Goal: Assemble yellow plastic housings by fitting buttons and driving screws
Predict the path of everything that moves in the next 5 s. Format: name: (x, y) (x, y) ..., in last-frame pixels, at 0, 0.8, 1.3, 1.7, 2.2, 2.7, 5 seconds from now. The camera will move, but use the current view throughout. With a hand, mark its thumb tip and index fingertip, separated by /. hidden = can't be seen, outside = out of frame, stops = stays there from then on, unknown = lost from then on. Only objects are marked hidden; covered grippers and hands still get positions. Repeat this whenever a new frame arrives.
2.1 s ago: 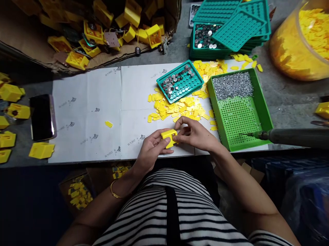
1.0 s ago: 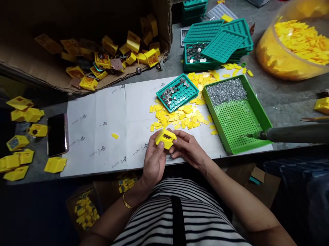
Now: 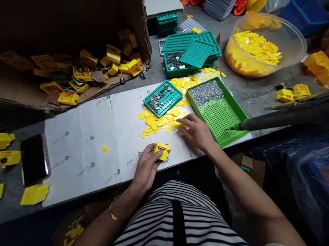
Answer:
yellow plastic housing: (162, 152) (169, 153) (174, 149) (173, 149) (170, 152) (174, 151) (198, 151)
small yellow battery cover: (180, 124) (177, 140) (175, 144) (172, 145) (172, 146) hidden hidden
grey electric screwdriver: (285, 118) (285, 118) (285, 118) (285, 118) (285, 118) (285, 118) (302, 145)
left hand: (163, 148)/(158, 143) (164, 145)/(170, 142) (166, 143)/(171, 140) (167, 143)/(171, 139) (169, 144)/(171, 142) (172, 143)/(176, 142) (202, 145)/(202, 145)
right hand: (178, 128)/(175, 123) (176, 141)/(176, 139) (177, 145)/(177, 143) (175, 145)/(174, 144) (174, 149)/(170, 147) unknown

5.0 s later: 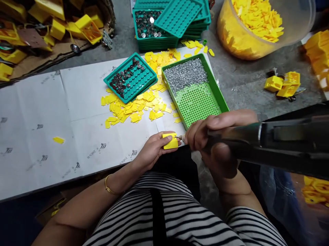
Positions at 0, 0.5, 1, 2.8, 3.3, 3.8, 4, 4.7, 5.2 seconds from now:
grey electric screwdriver: (272, 145) (272, 131) (275, 129) (257, 97) (243, 104) stops
yellow plastic housing: (89, 29) (89, 29) (89, 29) (89, 29) (97, 33) (78, 116) (73, 123) (118, 145) (126, 147)
small circuit board: hidden hidden hidden hidden hidden (92, 117) (87, 119) (120, 130) (120, 130)
left hand: (174, 135)/(176, 134) (179, 134)/(179, 136) (176, 135)/(178, 139) (72, 110)/(86, 114) (100, 41)/(97, 24) (77, 125)/(72, 104) (71, 132)/(67, 110) (116, 146)/(122, 139) (119, 147)/(126, 140)
right hand: (200, 138)/(193, 117) (195, 142)/(184, 128) (185, 158)/(179, 130) (236, 86)/(275, 60) unknown

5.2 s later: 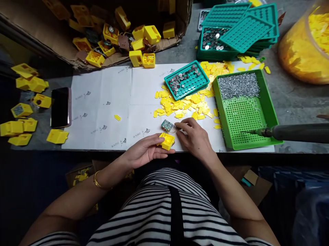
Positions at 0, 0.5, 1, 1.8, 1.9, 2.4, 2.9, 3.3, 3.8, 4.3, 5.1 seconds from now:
yellow plastic housing: (167, 141) (167, 140) (167, 139) (170, 138) (171, 138) (167, 140) (169, 143) (166, 141) (167, 152) (167, 150) (167, 141)
small circuit board: (167, 126) (168, 126) (168, 126) (171, 125) (172, 126) (171, 127) (177, 127) (181, 129) (182, 133) (183, 135) (177, 132)
small round wired speaker: hidden (183, 130) (181, 130) (175, 140) (176, 141) (171, 144) (173, 146) (172, 151) (170, 156) (170, 155) (171, 144)
left hand: (164, 139)/(169, 135) (161, 135)/(168, 129) (163, 136)/(169, 128) (167, 133)/(173, 129) (172, 139)/(174, 129) (175, 144)/(172, 134) (177, 146)/(174, 136) (176, 138)/(175, 133) (179, 148)/(181, 147) (178, 147)/(181, 148) (166, 132)/(174, 133)
right hand: (179, 131)/(174, 125) (186, 127)/(184, 126) (183, 131)/(181, 129) (179, 139)/(177, 139) (179, 140)/(179, 140) (190, 133)/(182, 131) (180, 127)/(180, 119) (181, 128)/(184, 128) (185, 131)/(185, 129) (186, 134)/(187, 127) (179, 137)/(181, 131)

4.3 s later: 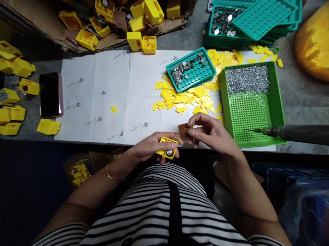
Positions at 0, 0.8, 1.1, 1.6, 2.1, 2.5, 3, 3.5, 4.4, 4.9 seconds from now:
yellow plastic housing: (168, 148) (168, 137) (168, 135) (169, 138) (170, 140) (170, 141) (170, 142) (168, 141) (169, 142) (168, 139)
small circuit board: (185, 131) (179, 128) (169, 146) (168, 153) (171, 149) (171, 147) (169, 144) (168, 143) (169, 143) (168, 140)
small round wired speaker: (169, 152) (171, 140) (171, 135) (173, 139) (173, 142) hidden hidden hidden hidden hidden
left hand: (179, 144)/(182, 145) (166, 127)/(175, 128) (164, 126)/(171, 122) (172, 139)/(175, 127) (170, 149)/(178, 128) (171, 151)/(178, 130) (173, 154)/(177, 130) (174, 149)/(178, 129) (171, 142)/(177, 129) (169, 139)/(174, 127)
right hand: (189, 131)/(189, 123) (180, 133)/(183, 127) (177, 150)/(169, 148) (175, 158)/(166, 156) (180, 150)/(170, 147) (177, 145)/(174, 143) (174, 141)/(171, 140) (175, 140)/(171, 140) (172, 136)/(166, 136) (174, 135)/(169, 132)

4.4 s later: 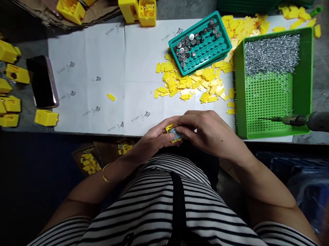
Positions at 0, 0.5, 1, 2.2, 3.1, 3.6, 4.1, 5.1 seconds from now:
grey electric screwdriver: (319, 122) (319, 122) hidden outside hidden outside outside outside
yellow plastic housing: (174, 133) (173, 131) (191, 128) (221, 132) (221, 128) (220, 127) (225, 126) (196, 121)
small circuit board: (175, 135) (173, 131) (191, 128) (221, 132) (221, 128) (220, 127) (225, 126) (195, 123)
left hand: (177, 134)/(183, 118) (175, 130)/(180, 117) (193, 128)/(197, 116) (232, 131)/(223, 123) (226, 128)/(222, 119) (229, 127)/(225, 118) (237, 128)/(233, 121) (191, 114)/(200, 114)

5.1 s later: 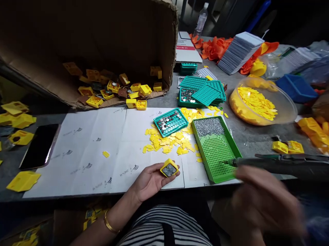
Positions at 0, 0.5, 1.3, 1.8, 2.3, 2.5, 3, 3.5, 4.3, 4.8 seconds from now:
yellow plastic housing: (170, 169) (160, 172) (151, 161) (150, 156) (153, 168) (150, 166) (154, 162) (153, 159) (154, 163) (151, 160)
small circuit board: (169, 171) (160, 174) (151, 163) hidden hidden hidden hidden hidden hidden hidden
silver button batteries: hidden hidden hidden (162, 144) (157, 155) (159, 153) (161, 154) (157, 158) (158, 159) (155, 159)
left hand: (165, 164)/(173, 163) (157, 165)/(165, 164) (147, 157)/(156, 154) (152, 156)/(153, 146) (154, 162)/(162, 154) (154, 164)/(158, 154) (151, 156)/(153, 154) (155, 158)/(153, 151) (153, 159)/(156, 155) (153, 157)/(151, 152)
right hand: (212, 150)/(206, 143) (175, 119)/(170, 119) (172, 120)/(170, 118) (160, 146)/(161, 143) (156, 158)/(157, 153) (157, 158)/(159, 152) (159, 157)/(160, 152) (158, 159)/(158, 159) (156, 156)/(160, 156) (156, 159)/(154, 157)

